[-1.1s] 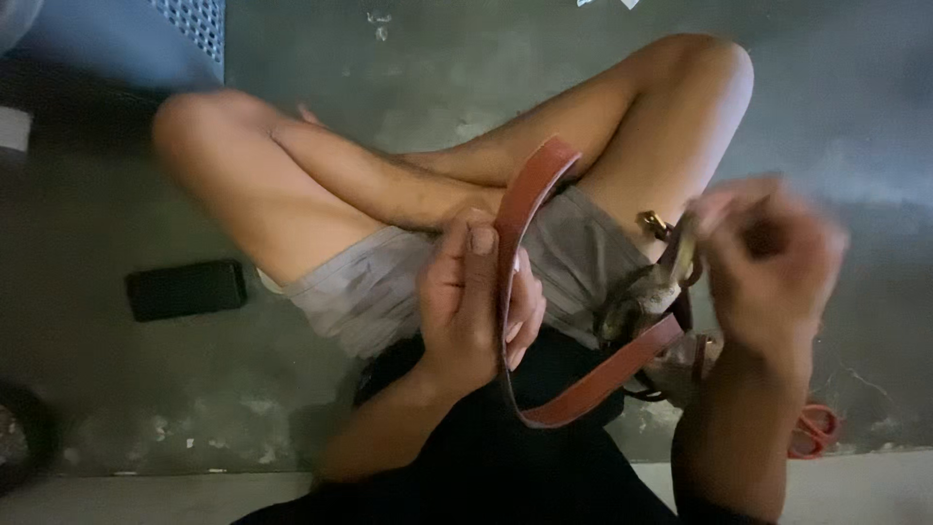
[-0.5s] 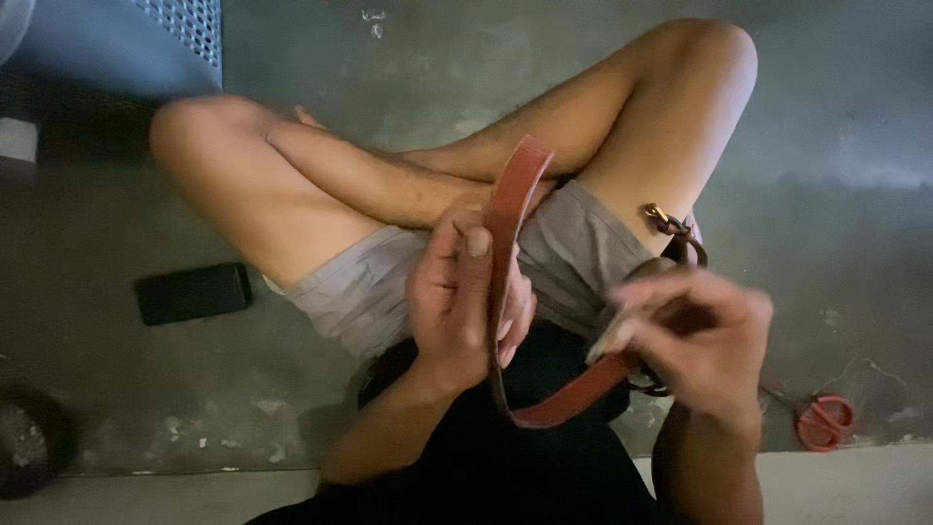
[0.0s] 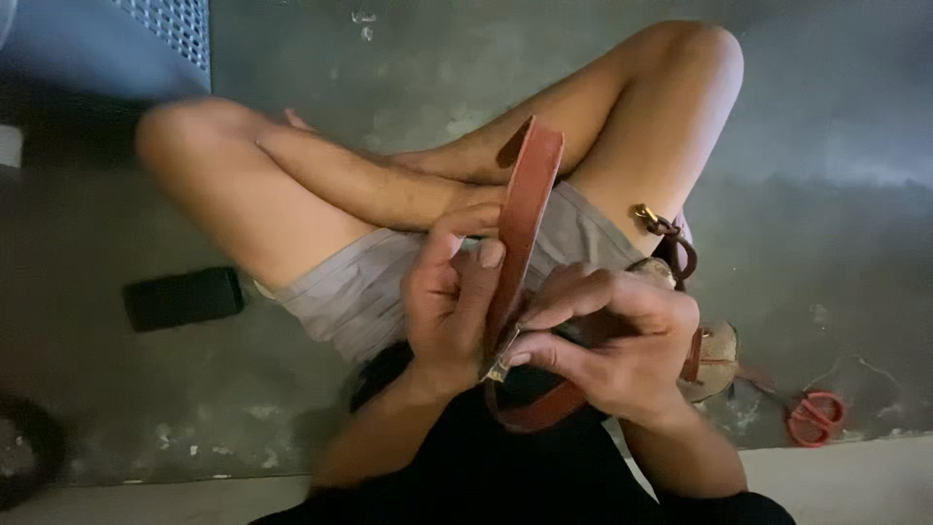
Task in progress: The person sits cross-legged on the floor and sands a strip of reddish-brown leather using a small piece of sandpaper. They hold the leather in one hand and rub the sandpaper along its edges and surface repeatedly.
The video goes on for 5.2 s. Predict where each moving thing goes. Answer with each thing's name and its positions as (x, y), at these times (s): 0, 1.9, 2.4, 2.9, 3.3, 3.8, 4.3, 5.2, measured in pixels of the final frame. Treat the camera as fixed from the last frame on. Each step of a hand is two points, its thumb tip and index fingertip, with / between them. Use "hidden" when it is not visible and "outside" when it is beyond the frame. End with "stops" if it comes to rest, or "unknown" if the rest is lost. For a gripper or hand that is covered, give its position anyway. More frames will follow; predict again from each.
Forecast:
reddish-brown leather strap: (512, 277) (502, 263) (512, 278) (487, 224) (504, 273) (488, 299) (522, 299) (485, 278)
small piece of sandpaper: (503, 354) (480, 332) (473, 352) (511, 226) (515, 293) (508, 281) (484, 377) (506, 261)
left hand: (490, 248)/(503, 226) (490, 238)/(495, 227) (497, 242)/(491, 244) (487, 238)/(475, 212) (502, 261)/(508, 276) (496, 243)/(502, 282) (489, 259)/(509, 266) (482, 233)/(500, 274)
right hand: (511, 360)/(536, 322) (527, 247)/(556, 248) (530, 294)/(566, 270) (654, 261)/(669, 262) (554, 238)/(599, 227) (513, 259)/(538, 258) (436, 238)/(452, 225) (520, 252)/(537, 239)

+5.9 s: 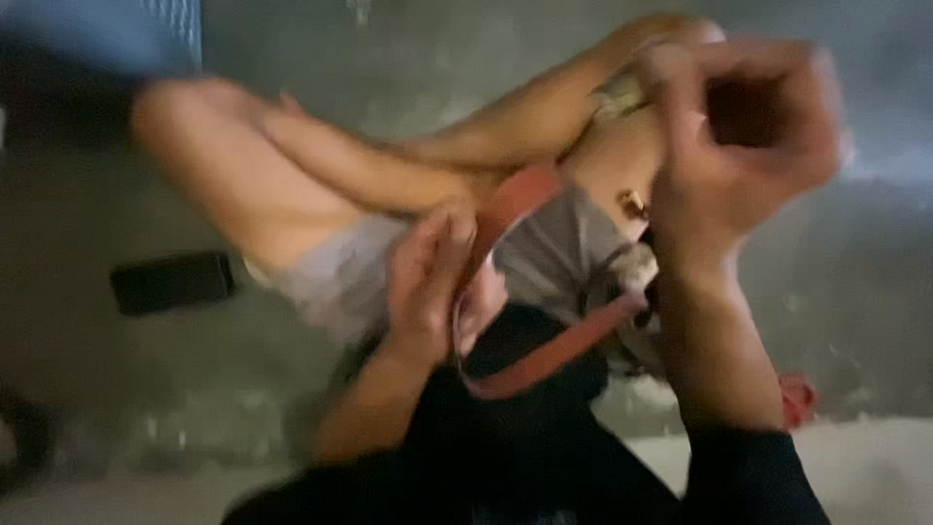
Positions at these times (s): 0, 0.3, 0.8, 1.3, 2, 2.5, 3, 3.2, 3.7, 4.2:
reddish-brown leather strap: (474, 262) (491, 292) (496, 293) (490, 278) (507, 270) (544, 309) (485, 280) (421, 299) (460, 278) (488, 265)
small piece of sandpaper: (618, 96) (623, 250) (579, 271) (553, 425) (515, 364) (521, 365) hidden hidden hidden hidden
left hand: (473, 245)/(478, 283) (472, 260)/(502, 265) (478, 263)/(501, 272) (472, 243)/(495, 260) (489, 249)/(497, 229) (544, 285)/(554, 280) (466, 254)/(478, 250) (404, 292)/(429, 283) (441, 269)/(458, 263) (468, 247)/(481, 240)
right hand: (671, 110)/(694, 148) (650, 212)/(634, 223) (567, 276)/(578, 254) (552, 438)/(544, 426) (499, 375)/(513, 357) (539, 341)/(558, 326) (540, 297)/(531, 294) (547, 265)/(546, 216) (455, 277)/(451, 270) (450, 273)/(449, 263)

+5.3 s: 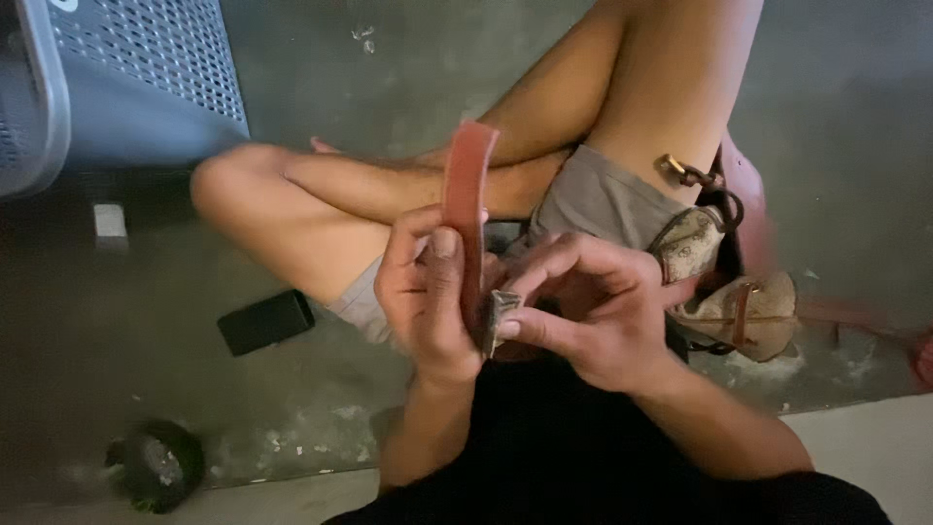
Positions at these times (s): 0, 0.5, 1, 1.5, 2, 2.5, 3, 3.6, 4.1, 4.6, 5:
reddish-brown leather strap: (469, 255) (453, 234) (475, 244) (505, 259) (503, 250) (506, 260) (477, 250) (477, 254) (492, 275) (481, 259) (490, 260)
small piece of sandpaper: (497, 318) (484, 292) (515, 297) (522, 269) (530, 230) (508, 297) (506, 229) (505, 235) (497, 315) (516, 217) (532, 192)
left hand: (444, 236)/(467, 229) (424, 226)/(444, 206) (445, 229)/(466, 214) (494, 229)/(513, 228) (497, 216)/(517, 217) (487, 224)/(509, 250) (467, 219)/(488, 268) (466, 226)/(491, 268) (449, 212)/(485, 259) (473, 235)/(496, 278) (482, 249)/(502, 272)
right hand: (504, 326)/(517, 291) (503, 321)/(498, 286) (519, 316)/(538, 289) (521, 261)/(543, 244) (539, 237)/(563, 233) (509, 269)/(537, 255) (515, 238)/(544, 229) (511, 242)/(536, 238) (499, 283)/(519, 271) (519, 223)/(550, 217) (555, 192)/(594, 201)

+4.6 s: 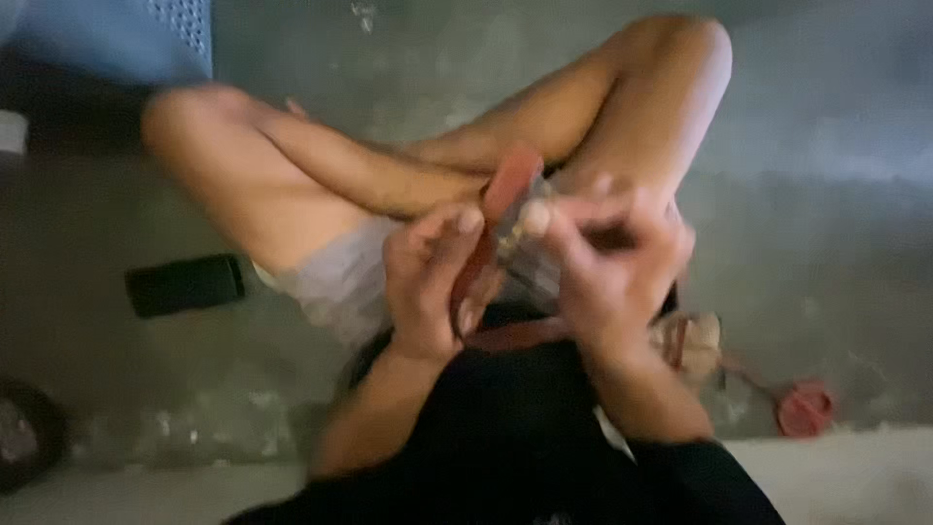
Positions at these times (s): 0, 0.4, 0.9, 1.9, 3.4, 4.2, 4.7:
reddish-brown leather strap: (480, 255) (488, 258) (499, 276) (502, 278) (490, 273) (474, 253) (466, 248)
small piece of sandpaper: (518, 223) (542, 203) (574, 276) (553, 248) (476, 307) (473, 283) (489, 242)
left hand: (478, 232)/(488, 276) (485, 245)/(494, 272) (490, 247)/(503, 273) (484, 248)/(503, 294) (448, 248)/(472, 276) (448, 235)/(468, 261) (456, 229)/(473, 266)
right hand: (519, 230)/(548, 230) (563, 207)/(594, 221) (578, 271)/(594, 263) (575, 228)/(588, 237) (511, 269)/(539, 279) (482, 252)/(511, 248) (499, 231)/(523, 231)

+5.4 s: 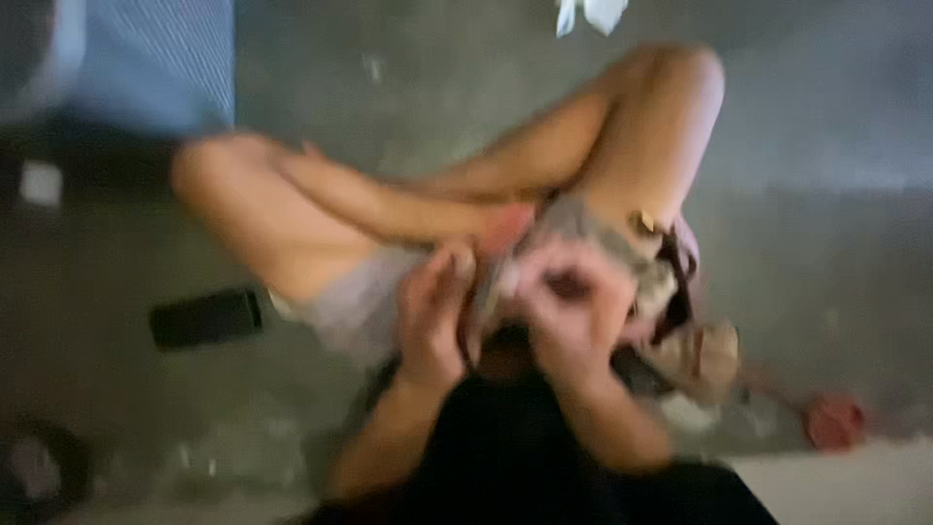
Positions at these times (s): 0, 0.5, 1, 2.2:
reddish-brown leather strap: (480, 274) (477, 288) (463, 300) (490, 308)
small piece of sandpaper: (491, 289) (493, 296) (547, 271) hidden
left hand: (464, 266)/(480, 293) (461, 260)/(480, 294) (460, 266)/(475, 303) (483, 309)/(508, 317)
right hand: (486, 281)/(516, 279) (496, 267)/(519, 268) (562, 256)/(572, 262) (404, 168)/(421, 169)

